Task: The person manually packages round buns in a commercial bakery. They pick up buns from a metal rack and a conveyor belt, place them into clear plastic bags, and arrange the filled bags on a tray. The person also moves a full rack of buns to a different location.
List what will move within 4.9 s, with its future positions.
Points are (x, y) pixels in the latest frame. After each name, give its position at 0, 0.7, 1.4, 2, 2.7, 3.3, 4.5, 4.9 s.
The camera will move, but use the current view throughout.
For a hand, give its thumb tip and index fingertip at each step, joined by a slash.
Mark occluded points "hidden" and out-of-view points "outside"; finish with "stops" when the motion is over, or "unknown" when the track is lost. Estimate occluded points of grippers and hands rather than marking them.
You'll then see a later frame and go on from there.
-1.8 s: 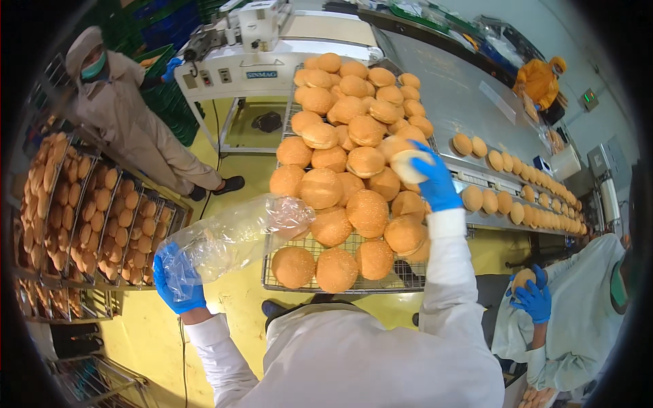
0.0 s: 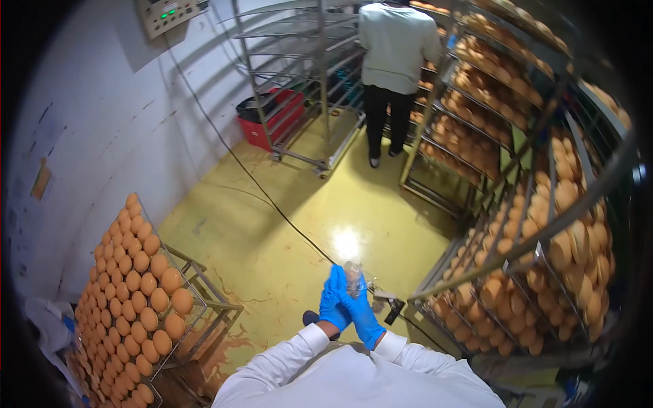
clear plastic bag: (353, 278) (256, 248) (244, 95) (244, 95) hidden hidden hidden hidden
left hand: (356, 294)/(341, 269) (222, 258)/(222, 257) (233, 260)/(235, 262) (257, 307)/(263, 307) (288, 390)/(291, 389) (332, 393)/(333, 390) outside outside
right hand: (341, 292)/(354, 275) (249, 233)/(249, 236) (241, 147)/(243, 145) (227, 226)/(230, 227) (246, 342)/(251, 338) (218, 393)/(221, 391) outside outside

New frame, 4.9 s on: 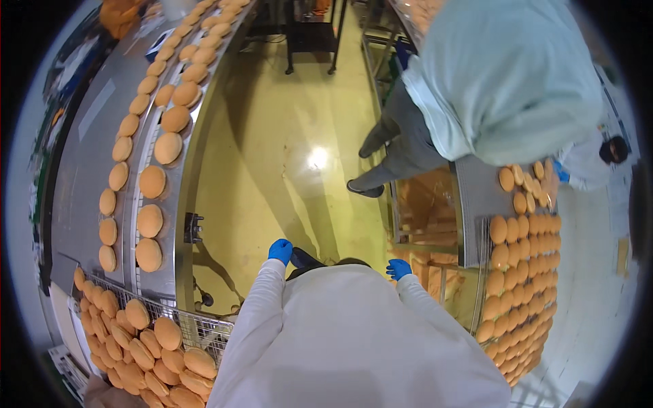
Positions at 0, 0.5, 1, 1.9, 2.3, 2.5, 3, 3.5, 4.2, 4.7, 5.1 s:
left hand: (290, 244)/(290, 245) (252, 212)/(253, 213) (230, 187)/(232, 191) (239, 139)/(241, 140) (246, 112)/(248, 113) (249, 103)/(251, 106) (258, 77)/(259, 79) (264, 61)/(265, 62) (268, 46)/(269, 47) (261, 44)/(262, 46) (257, 61)/(256, 63)
right hand: (390, 259)/(388, 259) (328, 174)/(328, 178) (302, 113)/(303, 118) (316, 107)/(318, 112) (331, 99)/(332, 104) (341, 85)/(340, 89) (342, 75)/(342, 79) (317, 47)/(317, 51) (348, 44)/(348, 49) (330, 34)/(330, 38) (324, 37)/(325, 41)

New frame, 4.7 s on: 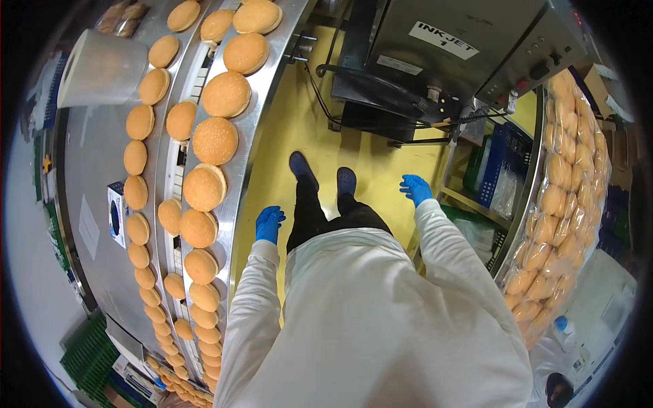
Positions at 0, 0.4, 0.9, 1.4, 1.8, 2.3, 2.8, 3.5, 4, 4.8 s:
left hand: (277, 212)/(279, 208) (272, 241)/(272, 236) (271, 272)/(272, 261) (212, 250)/(188, 230) (227, 202)/(198, 169) (219, 202)/(188, 172) (231, 198)/(194, 168) (233, 194)/(199, 166) (227, 197)/(199, 168) (225, 197)/(200, 166)
right hand: (406, 176)/(403, 177) (393, 179)/(392, 180) (323, 209)/(324, 208) (331, 202)/(334, 201) (354, 177)/(354, 176) (365, 178)/(364, 177) (353, 158)/(352, 159) (354, 163)/(354, 164) (356, 171)/(356, 171) (356, 170)/(355, 172)

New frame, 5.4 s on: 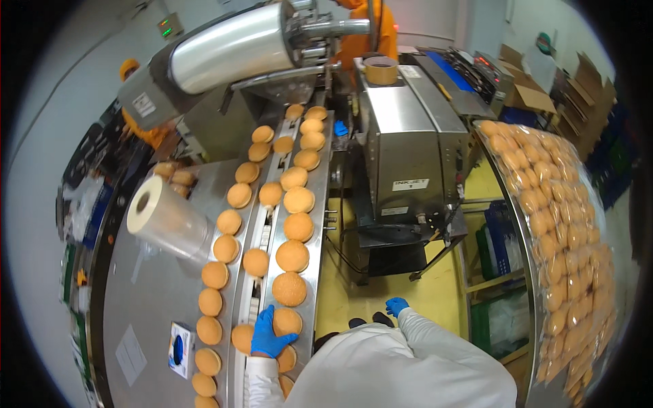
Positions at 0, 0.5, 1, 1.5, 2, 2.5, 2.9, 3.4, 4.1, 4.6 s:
round golden bun: (284, 387) (284, 387) (284, 387) (283, 377) (281, 382) (274, 387) stops
left hand: (296, 336)/(271, 307) (251, 358)/(233, 351) (262, 386)/(243, 380) (296, 386)/(268, 372) (292, 387)/(267, 371) (266, 383)/(261, 372) (265, 384)/(260, 371) (262, 380)/(261, 373) (263, 377)/(264, 374) (259, 376)/(262, 377)
right hand: (385, 302)/(385, 304) (344, 299)/(345, 306) (290, 338)/(280, 334) (286, 367)/(273, 361) (295, 371)/(279, 363) (285, 374)/(269, 367) stops

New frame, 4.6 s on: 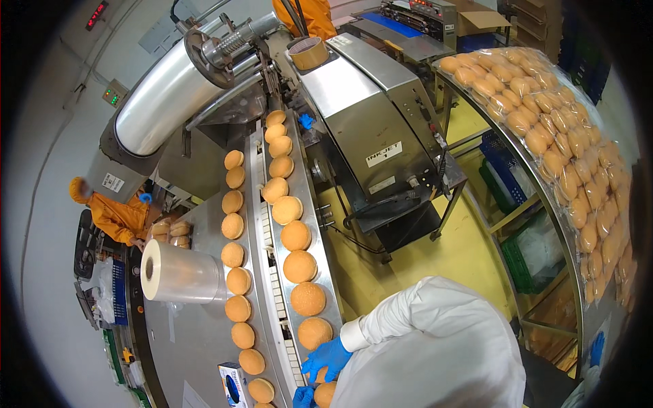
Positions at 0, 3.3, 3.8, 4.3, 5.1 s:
right hand: (331, 382)/(314, 382) (318, 379)/(306, 373) (314, 379)/(309, 383) (313, 375)/(303, 372) (316, 372)/(308, 370)

